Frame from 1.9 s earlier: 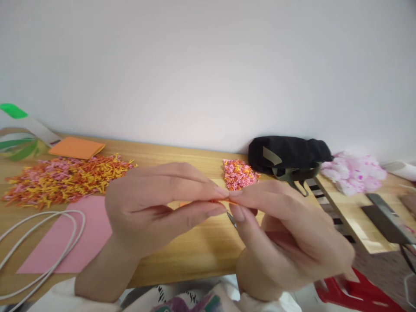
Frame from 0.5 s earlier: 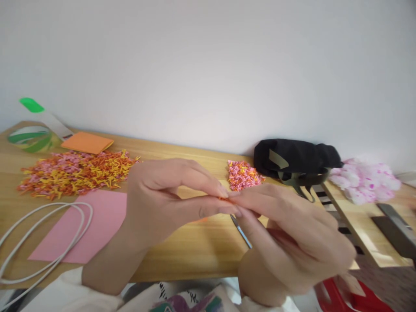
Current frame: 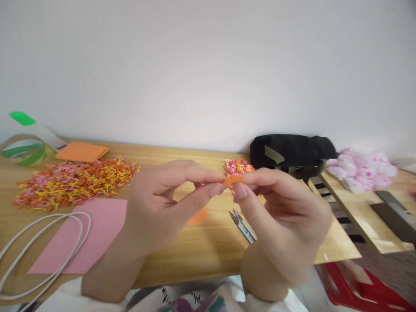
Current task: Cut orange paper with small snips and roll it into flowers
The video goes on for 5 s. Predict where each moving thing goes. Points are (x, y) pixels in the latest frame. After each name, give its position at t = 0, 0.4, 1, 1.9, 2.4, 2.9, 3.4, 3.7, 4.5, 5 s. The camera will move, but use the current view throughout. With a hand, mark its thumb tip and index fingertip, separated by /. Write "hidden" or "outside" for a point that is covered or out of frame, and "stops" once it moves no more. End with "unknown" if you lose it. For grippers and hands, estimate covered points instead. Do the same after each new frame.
small rolled orange paper strip: (231, 180) (235, 177) (235, 186) (233, 188) (233, 185) (232, 189) stops
left hand: (221, 188)/(231, 183) (217, 184)/(236, 180) (219, 195)/(238, 189) (225, 199)/(240, 191) (222, 192)/(240, 188) (224, 193)/(237, 188) (219, 188)/(235, 188) (224, 193)/(243, 191) (223, 192)/(251, 192) (219, 190)/(246, 191)
right hand: (237, 185)/(235, 186) (234, 183)/(229, 187) (235, 189)/(236, 196) (232, 187)/(229, 191) (232, 189)/(231, 190) (230, 189)/(229, 193) (229, 191)/(227, 194) (230, 191)/(227, 193) (231, 191)/(232, 197) (235, 193)/(229, 195)

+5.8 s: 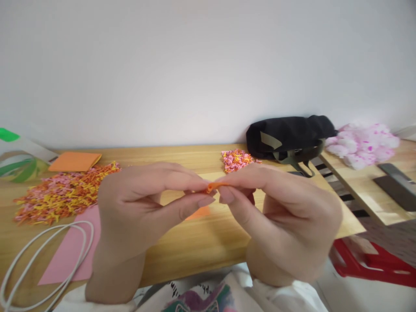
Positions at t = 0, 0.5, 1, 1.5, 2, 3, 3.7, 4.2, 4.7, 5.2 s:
small rolled orange paper strip: (215, 185) (214, 185) (210, 191) (210, 188) (211, 185) (208, 189) (210, 189) (209, 190) (204, 197) (210, 190)
left hand: (211, 184)/(216, 191) (214, 180)/(222, 191) (212, 189)/(219, 198) (216, 195)/(220, 194) (205, 184)/(222, 190) (210, 186)/(214, 199) (204, 185)/(218, 197) (206, 186)/(216, 198) (215, 189)/(209, 200) (218, 198)/(217, 200)
right hand: (223, 188)/(212, 192) (224, 186)/(211, 189) (220, 193)/(205, 195) (221, 190)/(200, 192) (225, 187)/(199, 190) (221, 192)/(197, 189) (222, 190)/(201, 188) (219, 191)/(200, 190) (219, 196)/(201, 203) (224, 187)/(211, 195)

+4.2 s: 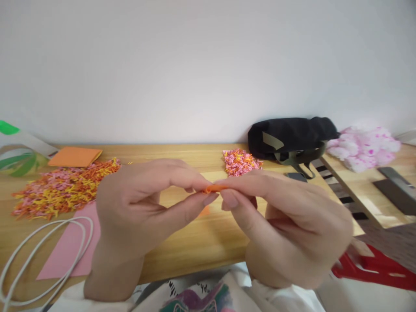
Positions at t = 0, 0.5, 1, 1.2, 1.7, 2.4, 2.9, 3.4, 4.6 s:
small rolled orange paper strip: (214, 188) (209, 195) (215, 188) (217, 185) (219, 184) (220, 184) (220, 185) (219, 185) (219, 178)
left hand: (211, 184)/(221, 196) (219, 187)/(214, 198) (223, 196)/(222, 198) (218, 192)/(224, 194) (222, 189)/(225, 191) (215, 186)/(229, 196) (218, 185)/(231, 202) (218, 182)/(232, 200) (223, 185)/(232, 184)
right hand: (224, 189)/(206, 187) (224, 194)/(207, 200) (229, 185)/(218, 193) (230, 185)/(216, 190) (233, 183)/(222, 189) (233, 183)/(222, 187) (229, 182)/(223, 187) (229, 184)/(220, 185) (231, 177)/(228, 187)

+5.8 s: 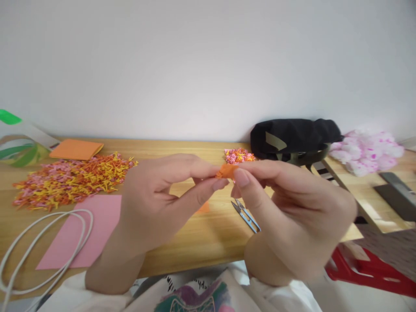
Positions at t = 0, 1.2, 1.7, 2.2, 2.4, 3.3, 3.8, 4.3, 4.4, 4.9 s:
small rolled orange paper strip: (226, 172) (224, 175) (221, 176) (221, 174) (222, 175) (218, 184) (206, 199) stops
left hand: (224, 178)/(236, 185) (225, 182)/(239, 184) (227, 187)/(237, 179) (216, 174)/(233, 184) (213, 175)/(232, 191) (224, 183)/(228, 189) (206, 156)/(207, 163) (199, 191)/(204, 187) (202, 195)/(206, 193) (203, 199)/(208, 198)
right hand: (239, 174)/(231, 177) (239, 177)/(226, 174) (236, 178)/(221, 175) (239, 176)/(223, 176) (239, 175)/(225, 180) (235, 183)/(226, 189) (251, 173)/(245, 183) (218, 203)/(215, 196) (215, 203)/(213, 197) (212, 200)/(209, 194)

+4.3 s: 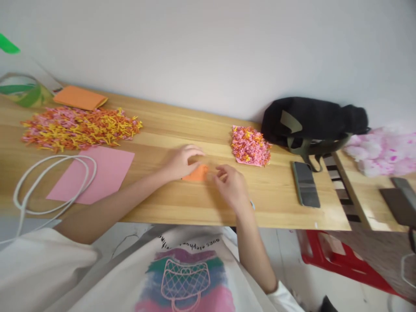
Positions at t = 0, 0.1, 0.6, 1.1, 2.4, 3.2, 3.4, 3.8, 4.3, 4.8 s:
left hand: (200, 161)/(205, 158) (202, 165)/(206, 164) (203, 169)/(207, 169) (204, 169)/(207, 169) (204, 167)/(205, 169) (207, 172)/(205, 173) (208, 174)/(205, 174) (209, 176)/(204, 175) (208, 174)/(203, 174) (205, 168)/(202, 170)
right hand: (216, 175)/(215, 168) (213, 175)/(212, 169) (211, 172)/(209, 167) (211, 172)/(209, 167) (209, 172)/(209, 168) (209, 174)/(206, 176) (209, 174)/(206, 176) (208, 175)/(205, 178) (208, 175)/(205, 176) (211, 172)/(209, 171)

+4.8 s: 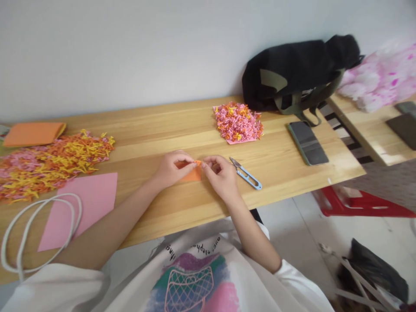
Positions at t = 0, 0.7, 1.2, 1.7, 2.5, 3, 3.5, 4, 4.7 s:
small rolled orange paper strip: (198, 163) (236, 161) (247, 167) (244, 175) (246, 185) (243, 192) (241, 190) (241, 192) (241, 199)
left hand: (197, 163)/(194, 166) (224, 164)/(226, 168) (249, 179)/(243, 176) (244, 183)/(247, 182) (247, 197)/(259, 188) (247, 195)/(260, 198) (240, 190)/(258, 197) (244, 198)/(267, 202) (251, 203)/(260, 207)
right hand: (204, 164)/(202, 165) (236, 164)/(231, 167) (242, 175)/(240, 173) (240, 188)/(240, 178) (243, 191)/(248, 188) (241, 198)/(248, 192) (240, 197)/(245, 193) (240, 199)/(245, 192) (244, 203)/(245, 198)

